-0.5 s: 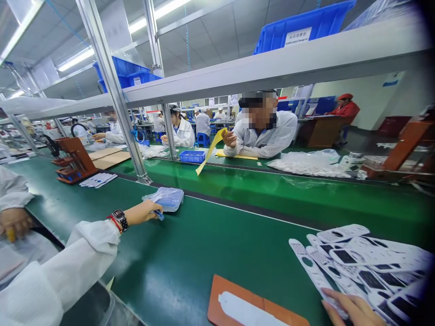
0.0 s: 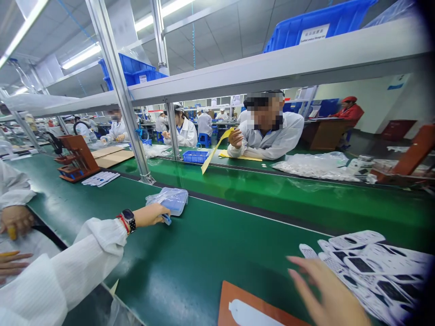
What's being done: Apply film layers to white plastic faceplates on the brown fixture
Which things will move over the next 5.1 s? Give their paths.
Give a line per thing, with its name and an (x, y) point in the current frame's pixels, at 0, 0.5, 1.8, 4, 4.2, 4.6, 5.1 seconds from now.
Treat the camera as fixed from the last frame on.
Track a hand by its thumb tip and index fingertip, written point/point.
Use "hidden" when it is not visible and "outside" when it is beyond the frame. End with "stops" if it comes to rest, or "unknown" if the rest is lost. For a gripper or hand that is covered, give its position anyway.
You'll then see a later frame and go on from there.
clear plastic bag of film sheets: (169, 201) (167, 202) (160, 206) (164, 205) (164, 205) (159, 205) (159, 205)
stack of white-backed film strips: hidden hidden (172, 220) (207, 237) (236, 242) (248, 237) (251, 241)
left hand: (169, 222)/(168, 221) (165, 221)/(170, 225) (168, 227)/(174, 223) (164, 204)/(167, 196) (177, 207)/(180, 192) (241, 241)/(246, 235) (241, 242)/(242, 233)
right hand: (278, 267)/(265, 258) (170, 215)/(174, 210) (167, 224)/(170, 221) (211, 242)/(212, 243) (238, 248)/(243, 258) (253, 246)/(250, 243) (266, 248)/(263, 242)

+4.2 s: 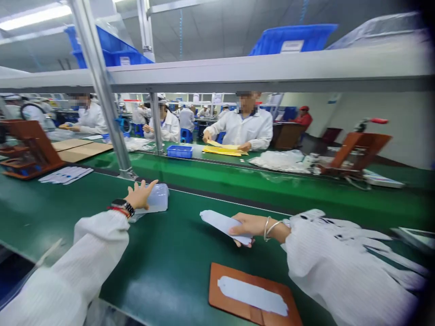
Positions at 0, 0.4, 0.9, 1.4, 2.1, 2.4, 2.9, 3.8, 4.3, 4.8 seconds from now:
stack of white-backed film strips: (226, 227) (235, 223) (236, 226) (237, 226) (236, 223) (236, 225) (237, 226) stops
single blue adhesive film strip: hidden hidden hidden hidden hidden hidden hidden (237, 225) (249, 220) (255, 290)
left hand: (168, 200)/(169, 186) (229, 226)/(233, 221) (228, 228)/(229, 220) (226, 226)/(227, 226) (225, 221)/(225, 221) (225, 221)/(227, 219) (228, 233)/(230, 219) (226, 231)/(227, 222) (221, 228)/(229, 212) (226, 230)/(231, 224)
right hand: (228, 232)/(232, 241) (239, 230)/(236, 227) (248, 231)/(246, 226) (249, 230)/(247, 229) (252, 227)/(248, 227) (254, 227)/(248, 222) (253, 227)/(249, 223) (249, 232)/(249, 228) (266, 226)/(265, 223) (283, 301)/(278, 290)

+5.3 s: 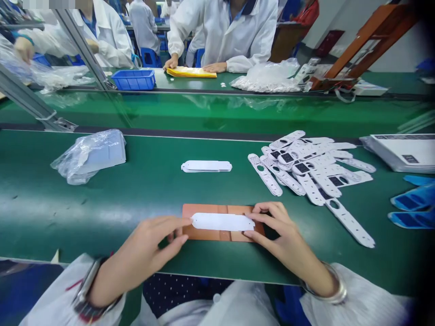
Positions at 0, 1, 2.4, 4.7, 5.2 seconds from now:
white film backing liner: hidden (221, 221) (219, 222) (212, 321) hidden
left hand: (185, 232)/(196, 221) (188, 236)/(196, 208) (189, 219)/(195, 208) unknown
right hand: (247, 228)/(244, 217) (190, 220)/(195, 220) (200, 217)/(196, 227) (230, 299)/(229, 276) (267, 184)/(265, 175)

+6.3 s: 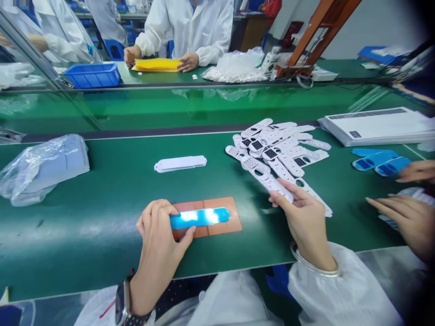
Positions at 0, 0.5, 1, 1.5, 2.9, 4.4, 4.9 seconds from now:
white plastic faceplate: (267, 179) (252, 221) (233, 274) (209, 253) (212, 223) (208, 228) outside
left hand: (182, 224)/(177, 217) (182, 227)/(187, 222) (203, 296)/(203, 257) (192, 289)/(190, 253) (169, 228)/(176, 218) (174, 222)/(181, 219) unknown

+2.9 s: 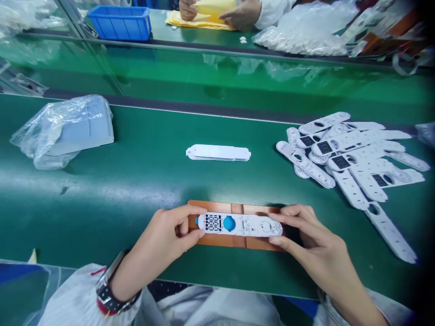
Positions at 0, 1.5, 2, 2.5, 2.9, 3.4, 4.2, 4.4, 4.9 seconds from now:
white plastic faceplate: (240, 225) (224, 222) (8, 182) stops
left hand: (200, 229)/(206, 216) (209, 224)/(216, 222) unknown
right hand: (270, 235)/(268, 217) (228, 159)/(218, 147) (225, 132)/(210, 133) (236, 162)/(237, 154) (236, 163)/(239, 155) (233, 146)/(229, 90) (235, 149)/(230, 127) (228, 136)/(229, 127) (239, 130)/(231, 112)

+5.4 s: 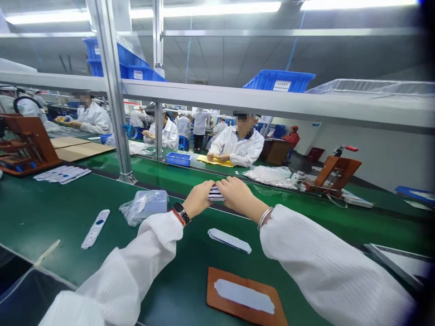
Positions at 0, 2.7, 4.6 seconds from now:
bunch of blue-filmed faceplates: (216, 193) (89, 178) (98, 181)
left hand: (217, 197)/(218, 189) (101, 194)/(102, 190) (113, 202)/(115, 185)

